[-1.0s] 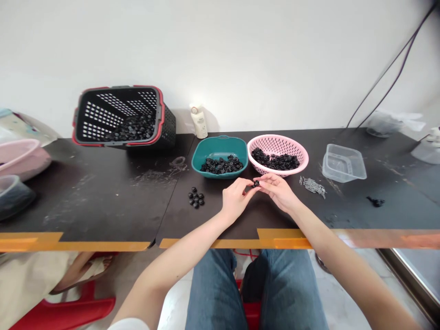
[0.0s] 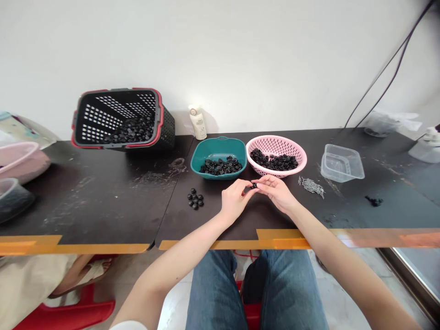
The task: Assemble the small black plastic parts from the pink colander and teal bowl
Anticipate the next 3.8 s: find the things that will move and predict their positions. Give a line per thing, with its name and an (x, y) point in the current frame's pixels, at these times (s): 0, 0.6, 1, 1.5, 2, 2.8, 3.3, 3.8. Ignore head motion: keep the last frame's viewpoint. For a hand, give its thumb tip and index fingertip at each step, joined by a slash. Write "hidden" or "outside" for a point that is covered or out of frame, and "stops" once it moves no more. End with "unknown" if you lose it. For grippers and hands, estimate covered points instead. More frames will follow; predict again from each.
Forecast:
right hand: (259, 186)/(260, 183) (255, 189)/(257, 185) (259, 183)/(259, 180) (257, 188)/(255, 184) (260, 184)/(255, 182) (259, 188)/(256, 185) (259, 188)/(253, 189) (259, 185)/(254, 191)

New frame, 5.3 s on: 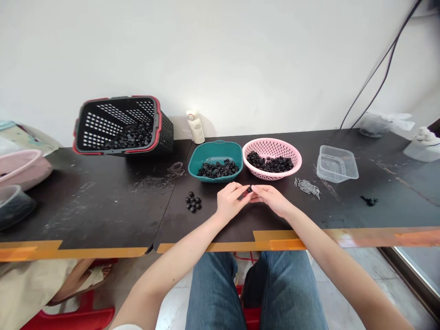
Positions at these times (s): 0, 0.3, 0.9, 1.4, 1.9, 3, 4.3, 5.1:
black plastic wheel assembly: (249, 189) (249, 190) (250, 191) (250, 191) (249, 190) (246, 191) (257, 194) (216, 201)
left hand: (250, 193)/(250, 187) (249, 193)/(249, 187) (250, 195)/(250, 189) (250, 195)/(250, 188) (250, 194)/(251, 187) (248, 194)/(249, 189) (212, 168)/(206, 166) (212, 168)/(209, 165)
right hand: (253, 188)/(245, 192) (254, 188)/(247, 194) (253, 190)/(246, 193) (253, 192)/(247, 194) (251, 190)/(246, 191) (249, 193)/(242, 196) (250, 195)/(247, 198) (213, 205)/(214, 201)

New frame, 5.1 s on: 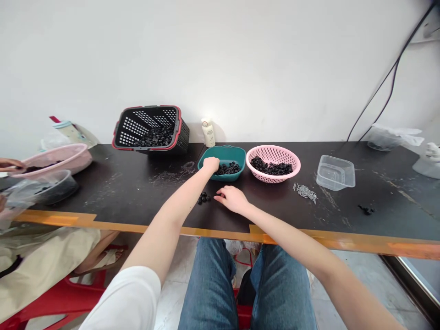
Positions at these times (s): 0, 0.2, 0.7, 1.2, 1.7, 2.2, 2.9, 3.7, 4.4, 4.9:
black plastic wheel assembly: (219, 195) (208, 199) (205, 199) (202, 191) (205, 198) stops
small black plastic piece: hidden hidden hidden (214, 156) (214, 159) (223, 177) (253, 188) (249, 182) stops
thin metal pin: hidden hidden hidden hidden hidden hidden (295, 188) (257, 176) (252, 180) (250, 181)
left hand: (219, 168)/(217, 166) (220, 165)/(217, 163) (218, 164)/(217, 161) (215, 158)/(213, 155) (215, 159)/(214, 157) (227, 174)/(228, 179) (253, 188)/(255, 185) (250, 183)/(251, 178) (250, 182)/(254, 182) (250, 182)/(254, 183)
right hand: (216, 198)/(218, 195) (207, 199)/(210, 197) (202, 204)/(206, 199) (201, 195)/(206, 193) (206, 199)/(205, 196) (211, 206)/(210, 200) (295, 189)/(296, 189) (258, 176)/(260, 176) (255, 181)/(254, 179) (254, 182)/(252, 181)

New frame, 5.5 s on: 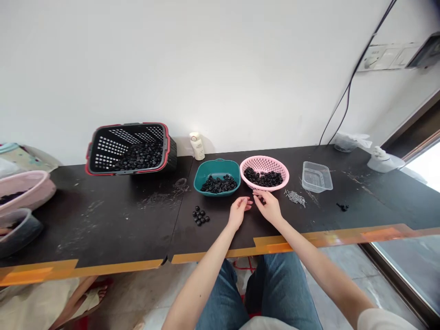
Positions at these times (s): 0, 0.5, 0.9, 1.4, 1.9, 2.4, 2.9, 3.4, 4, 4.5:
small black plastic piece: (249, 202) (238, 225) (235, 226) (233, 223) (231, 222) (234, 215) (240, 208) (241, 200) stops
thin metal pin: (250, 201) hidden hidden hidden hidden hidden (241, 207) (243, 200) stops
round black plastic wheel: hidden hidden hidden hidden (249, 173) (252, 185) (244, 205) (245, 199) stops
left hand: (247, 200)/(250, 201) (238, 224)/(241, 223) (235, 225)/(238, 222) (233, 222)/(233, 219) (232, 222)/(232, 221) (236, 214)/(235, 211) (242, 210)/(241, 208) (246, 201)/(243, 201) (245, 201)/(243, 205) (247, 203)/(242, 204)
right hand: (256, 199)/(253, 193) (229, 190)/(229, 194) (229, 191)/(229, 193) (244, 181)/(243, 186) (244, 172)/(244, 173) (252, 189)/(254, 184) (244, 209)/(243, 205) (247, 203)/(245, 198) (247, 206)/(246, 200) (247, 206)/(247, 201)

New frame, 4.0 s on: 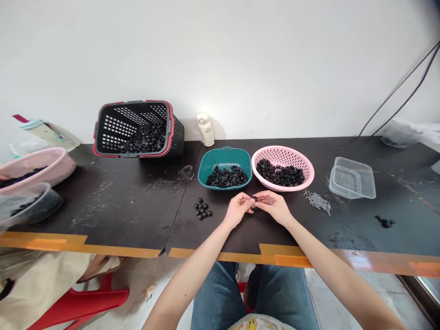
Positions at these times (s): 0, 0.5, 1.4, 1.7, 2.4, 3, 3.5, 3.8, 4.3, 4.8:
left hand: (254, 200)/(251, 203) (256, 202)/(251, 203) (256, 203)/(249, 204) (257, 205)/(247, 208) (249, 199)/(246, 198) (254, 206)/(255, 198) (254, 206)/(256, 195) (254, 206)/(255, 198) stops

